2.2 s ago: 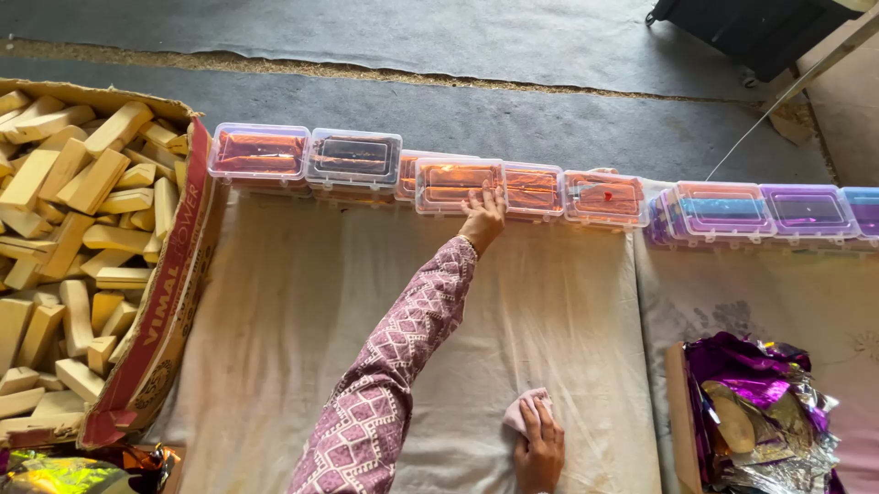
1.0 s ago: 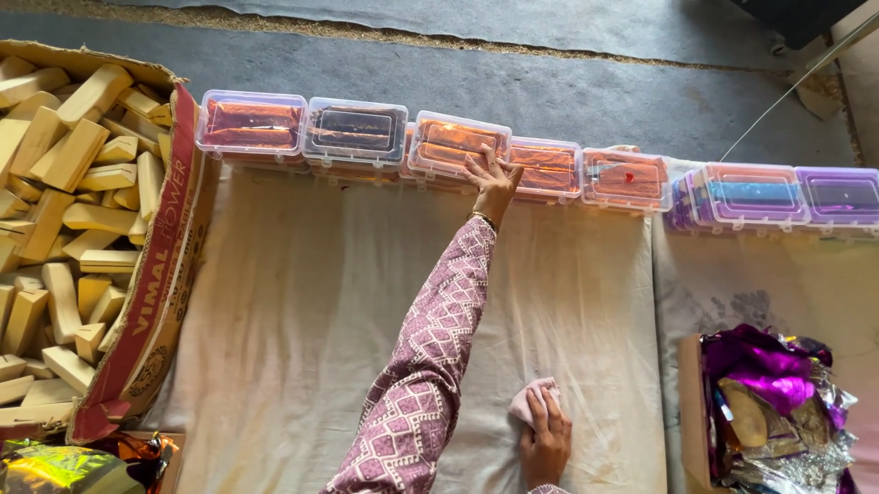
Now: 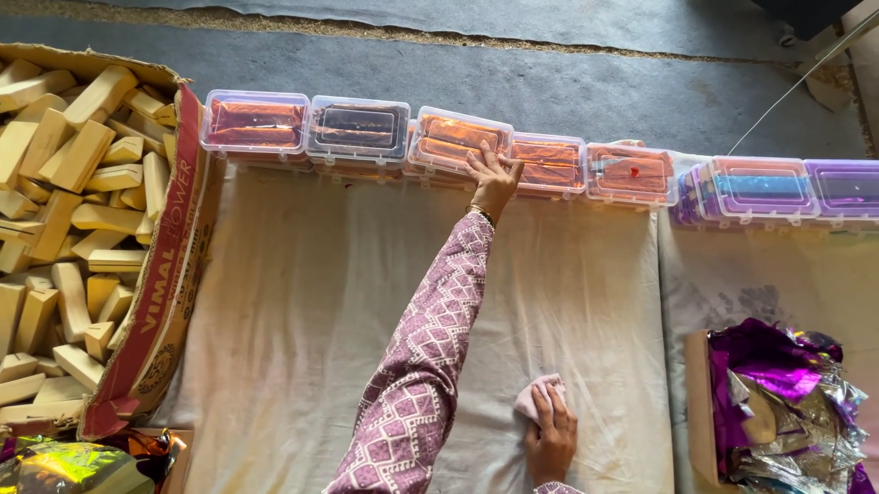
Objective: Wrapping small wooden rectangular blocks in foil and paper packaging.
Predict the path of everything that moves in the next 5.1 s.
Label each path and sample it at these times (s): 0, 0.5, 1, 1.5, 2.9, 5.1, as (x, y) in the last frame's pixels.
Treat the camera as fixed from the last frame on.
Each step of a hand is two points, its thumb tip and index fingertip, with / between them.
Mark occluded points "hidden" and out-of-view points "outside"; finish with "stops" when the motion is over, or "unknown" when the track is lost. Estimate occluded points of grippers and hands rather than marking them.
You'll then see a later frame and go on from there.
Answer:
clear plastic box of orange foil-wrapped blocks: (461, 143) (460, 141) (459, 143) (454, 162) (443, 135) (443, 135)
left hand: (499, 160)/(499, 158) (498, 161)/(499, 161) (496, 160)/(500, 153) (463, 180)/(472, 155) outside (26, 318)/outside

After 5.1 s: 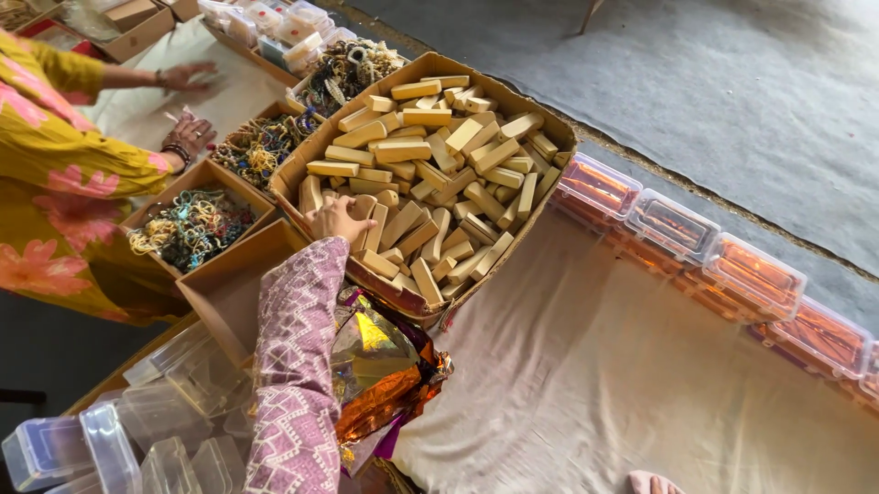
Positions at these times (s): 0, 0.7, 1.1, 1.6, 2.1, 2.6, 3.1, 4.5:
small pink cloth: (650, 483) (650, 483) outside (651, 493) (653, 493) (701, 488) (654, 464) (675, 466)
small wooden block: hidden hidden hidden (641, 460) (621, 437) (643, 456) (626, 461) (643, 466)
small wooden block: hidden hidden hidden (674, 462) (675, 436) stops
left hand: (377, 224)/(351, 201) (387, 215)/(384, 190) (491, 224)/(493, 203) (640, 427)/(626, 403) (595, 438)/(590, 405) (621, 454)/(617, 454) stops

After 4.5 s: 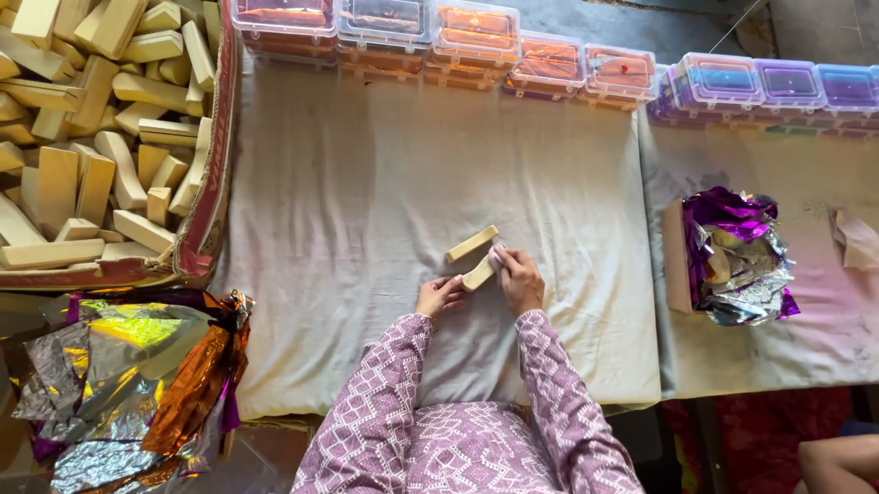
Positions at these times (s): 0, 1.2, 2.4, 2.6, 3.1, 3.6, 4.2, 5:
small pink cloth: (497, 258) (500, 257) (477, 288) (495, 271) (477, 281) (502, 273) (512, 254) (480, 285)
small wooden block: (479, 273) (480, 272) (489, 265) (484, 268) (489, 265) (482, 266) (484, 273) (497, 264)
left hand: (458, 274)/(464, 276) (458, 275)/(462, 275) (457, 274)/(461, 276) (456, 270)/(463, 279) (455, 274)/(461, 277) (472, 290)/(463, 272) stops
right hand: (499, 264)/(495, 247) (503, 267)/(500, 245) (477, 297)/(472, 276) (498, 283)/(492, 261) (487, 295)/(476, 270) (503, 288)/(498, 263) (514, 266)/(510, 243) (483, 298)/(474, 276)

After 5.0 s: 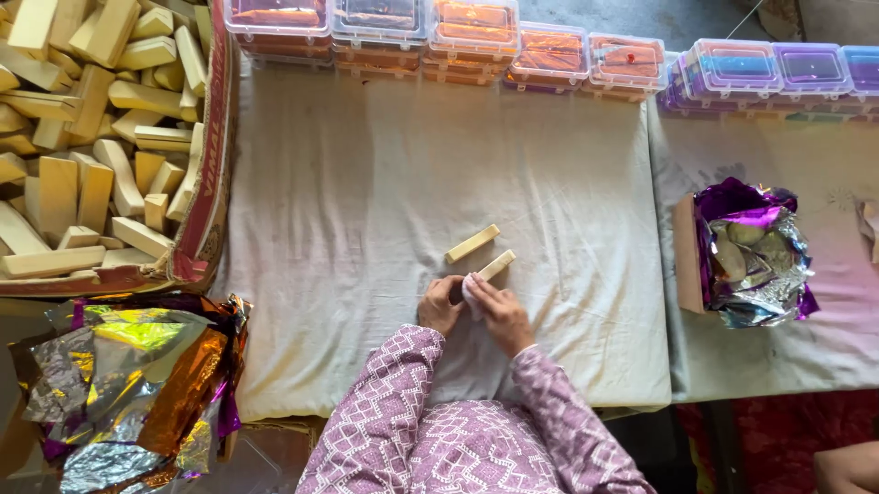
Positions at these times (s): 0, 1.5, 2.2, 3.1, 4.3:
small pink cloth: (472, 291) (531, 258) (481, 283) (502, 259) (475, 287)
right hand: (479, 303)/(468, 281) (537, 268)/(538, 243) (486, 293)/(486, 274) (501, 269)/(500, 250) (495, 302)/(480, 278)

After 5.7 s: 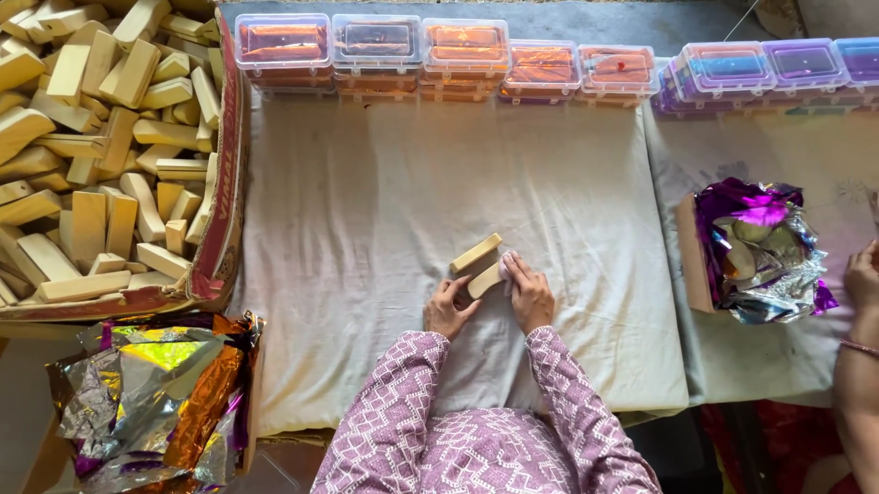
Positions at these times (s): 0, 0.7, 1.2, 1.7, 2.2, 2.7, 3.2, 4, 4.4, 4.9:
small pink cloth: (508, 266) (493, 273) (489, 271) (527, 253) (499, 272) (510, 266) (510, 268) (479, 284) (503, 268) (512, 261)
right hand: (514, 280)/(507, 255) (500, 286)/(486, 266) (494, 284)/(487, 264) (530, 266)/(526, 243) (508, 285)/(501, 264) (516, 277)/(511, 257) (517, 280)/(510, 260) (481, 302)/(477, 276) (513, 287)/(503, 261) (519, 270)/(514, 248)

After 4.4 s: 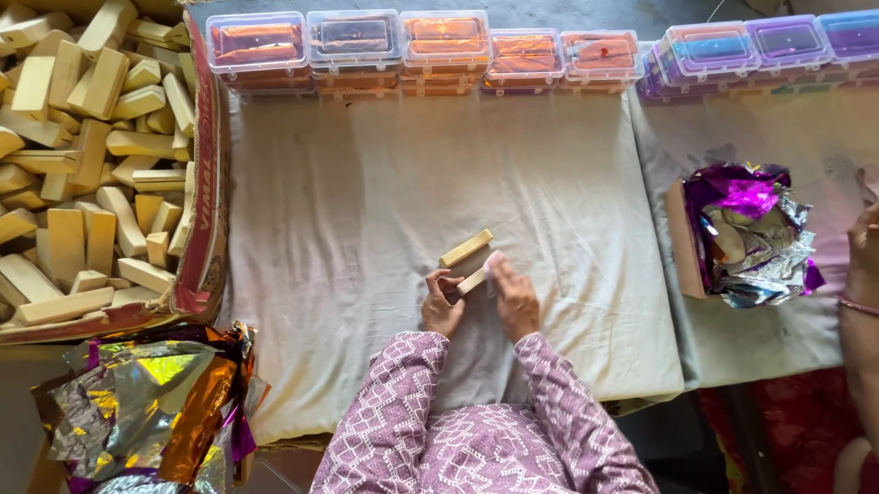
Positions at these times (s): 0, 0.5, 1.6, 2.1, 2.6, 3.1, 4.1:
small pink cloth: (494, 266) (502, 259) (520, 285) (489, 302) (506, 285) (496, 272) (481, 286)
small wooden block: (475, 279) (478, 277) (509, 287) (485, 280) (488, 293) (478, 286) (488, 277)
left hand: (461, 296)/(446, 272) (463, 296)/(446, 272) (505, 310)/(497, 291) (501, 319)/(465, 263) (483, 313)/(471, 268) (478, 301)/(467, 279) (468, 305)/(464, 277)
right hand: (505, 285)/(494, 259) (510, 268)/(504, 245) (531, 265)/(518, 260) (502, 272)/(479, 277) (500, 280)/(494, 281) (488, 288)/(498, 266) (491, 305)/(479, 280)

